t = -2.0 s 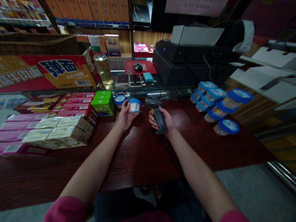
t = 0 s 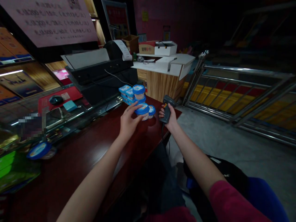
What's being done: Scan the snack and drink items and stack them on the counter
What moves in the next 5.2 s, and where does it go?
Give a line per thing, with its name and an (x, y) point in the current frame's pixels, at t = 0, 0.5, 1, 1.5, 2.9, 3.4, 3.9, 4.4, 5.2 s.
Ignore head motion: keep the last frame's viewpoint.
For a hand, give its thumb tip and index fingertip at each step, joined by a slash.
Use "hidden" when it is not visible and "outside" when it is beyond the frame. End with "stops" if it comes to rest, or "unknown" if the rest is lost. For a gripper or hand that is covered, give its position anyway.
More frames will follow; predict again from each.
black handheld barcode scanner: (167, 109) (168, 110) (170, 114) (104, 145) (82, 149) (76, 152) (75, 153) (73, 155) (121, 138)
round snack cup with blue lid: (142, 112) (151, 105) stops
round snack cup with blue lid: (42, 151) (42, 151) (42, 151) (42, 151) (56, 150) (46, 155) (56, 151) (53, 151) (75, 147)
left hand: (144, 115)/(143, 106) (153, 108)/(152, 102) (123, 132)/(120, 122) (53, 156)/(25, 151) (59, 152)/(49, 147) (36, 157)/(43, 153) (40, 156)/(48, 150) (43, 156)/(38, 150) (71, 152)/(65, 142)
right hand: (167, 103)/(165, 107) (168, 103)/(165, 107) (171, 109)/(168, 112) (98, 142)/(100, 148) (72, 142)/(70, 147) (67, 151)/(68, 155) (67, 151)/(67, 156) (62, 156)/(67, 159) (115, 135)/(116, 137)

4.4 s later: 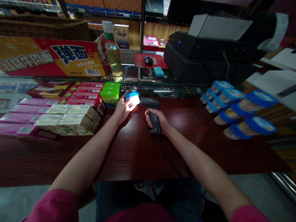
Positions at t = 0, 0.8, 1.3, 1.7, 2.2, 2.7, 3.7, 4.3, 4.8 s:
black handheld barcode scanner: (153, 114) (203, 135) (256, 159) (262, 161) (243, 156) (154, 120) (158, 117) (154, 123) (156, 122)
round snack cup with blue lid: (133, 99) (153, 108) (269, 114) (266, 116) (269, 119) stops
small green snack box: (110, 99) (110, 99) (110, 99) (110, 99) (110, 99) (110, 99) (131, 104) (126, 102) (126, 103)
left hand: (132, 98)/(129, 91) (157, 112)/(153, 99) (294, 127)/(286, 106) (288, 127)/(291, 109) (217, 120)/(219, 106) (117, 107)/(110, 91) (127, 108)/(122, 104) (121, 99)/(125, 101) (120, 100)/(123, 101)
right hand: (148, 109)/(147, 113) (202, 127)/(194, 128) (256, 153)/(243, 150) (263, 154)/(249, 151) (236, 148)/(230, 146) (149, 118)/(148, 120) (155, 111)/(150, 116) (150, 118)/(146, 122) (152, 117)/(148, 122)

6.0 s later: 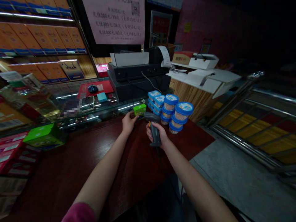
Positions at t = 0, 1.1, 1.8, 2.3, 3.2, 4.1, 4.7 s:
black handheld barcode scanner: (154, 128) (135, 138) (100, 144) (99, 147) (102, 146) (154, 136) (155, 132)
small green snack box: (140, 110) (143, 104) stops
small green snack box: (44, 138) (44, 138) (57, 140) (65, 142) (62, 144) (134, 120) (145, 106)
left hand: (138, 116)/(136, 113) (68, 148)/(65, 136) (56, 146)/(40, 136) (59, 148)/(60, 142) (56, 150)/(57, 144) (134, 123)/(130, 120) (144, 112)/(137, 109)
right hand: (151, 122)/(147, 126) (131, 134)/(131, 139) (95, 139)/(94, 146) (93, 143)/(92, 149) (95, 142)/(95, 148) (151, 130)/(148, 134) (153, 126)/(150, 130)

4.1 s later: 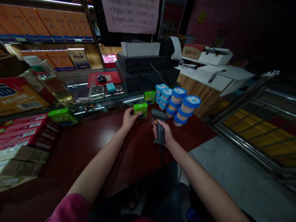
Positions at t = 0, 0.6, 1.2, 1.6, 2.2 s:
black handheld barcode scanner: (160, 126) (161, 122) (146, 126) (106, 128) (108, 127)
small green snack box: (141, 110) (152, 98) (149, 101) stops
small green snack box: (63, 117) (63, 117) (63, 117) (63, 117) (81, 116)
left hand: (141, 113)/(137, 110) (151, 104)/(143, 100) (92, 125)/(88, 117) (79, 124)/(56, 119) (84, 119)/(77, 115)
right hand: (157, 120)/(154, 124) (160, 117)/(156, 120) (145, 121)/(143, 124) (103, 123)/(102, 128) (104, 121)/(103, 127)

